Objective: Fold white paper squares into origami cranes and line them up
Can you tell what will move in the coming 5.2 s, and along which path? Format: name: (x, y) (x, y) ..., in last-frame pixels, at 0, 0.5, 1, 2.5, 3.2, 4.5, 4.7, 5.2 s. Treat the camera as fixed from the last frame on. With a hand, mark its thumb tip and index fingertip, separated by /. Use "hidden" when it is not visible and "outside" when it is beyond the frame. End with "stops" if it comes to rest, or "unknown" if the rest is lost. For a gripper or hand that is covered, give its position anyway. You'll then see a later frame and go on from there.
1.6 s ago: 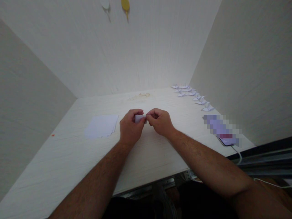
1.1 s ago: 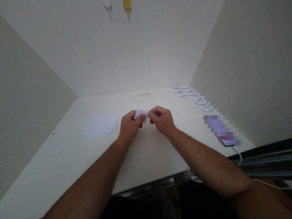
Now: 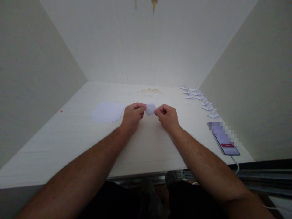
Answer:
small folded white paper: (151, 109) (150, 114) (150, 116) (154, 112) stops
left hand: (147, 106)/(146, 109) (151, 109)/(150, 110) (149, 108)/(149, 110) (152, 113)/(150, 116) (153, 116)/(151, 114) (151, 111)/(149, 114) stops
right hand: (155, 110)/(158, 114) (153, 114)/(157, 117) (152, 116)/(156, 118) (158, 110)/(159, 112) stops

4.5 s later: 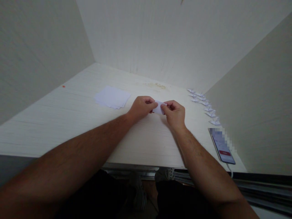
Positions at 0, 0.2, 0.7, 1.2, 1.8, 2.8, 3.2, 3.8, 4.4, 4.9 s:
left hand: (158, 104)/(155, 108) (157, 105)/(155, 107) (156, 105)/(156, 107) (153, 105)/(152, 106) (154, 105)/(153, 105) (158, 105)/(156, 107) (158, 103)/(156, 106) (159, 102)/(155, 105) (159, 103)/(155, 106) (158, 108)/(157, 102)
right hand: (162, 104)/(162, 106) (162, 104)/(163, 105) (163, 104)/(164, 106) (160, 106)/(161, 107) (160, 110)/(161, 109) (161, 108)/(159, 107) stops

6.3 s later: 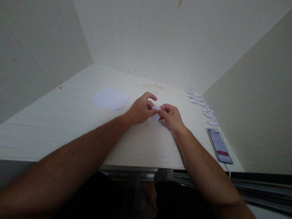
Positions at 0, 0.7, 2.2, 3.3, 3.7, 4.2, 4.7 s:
left hand: (156, 112)/(156, 101) (158, 115)/(158, 104) (156, 111)/(155, 100) (155, 105)/(153, 97) (157, 108)/(157, 107) (156, 109)/(155, 107) (155, 107)/(154, 110)
right hand: (156, 110)/(159, 112) (157, 111)/(159, 113) (156, 111)/(160, 115) (156, 109)/(162, 114) (156, 111)/(157, 110) (158, 107)/(158, 109) (159, 109)/(157, 107)

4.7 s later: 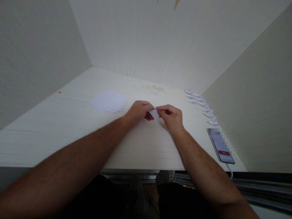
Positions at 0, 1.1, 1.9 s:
left hand: (155, 109)/(154, 112) (157, 109)/(155, 103) (159, 117)/(157, 115)
right hand: (158, 111)/(156, 108) (159, 110)/(158, 108) (158, 108)/(161, 105)

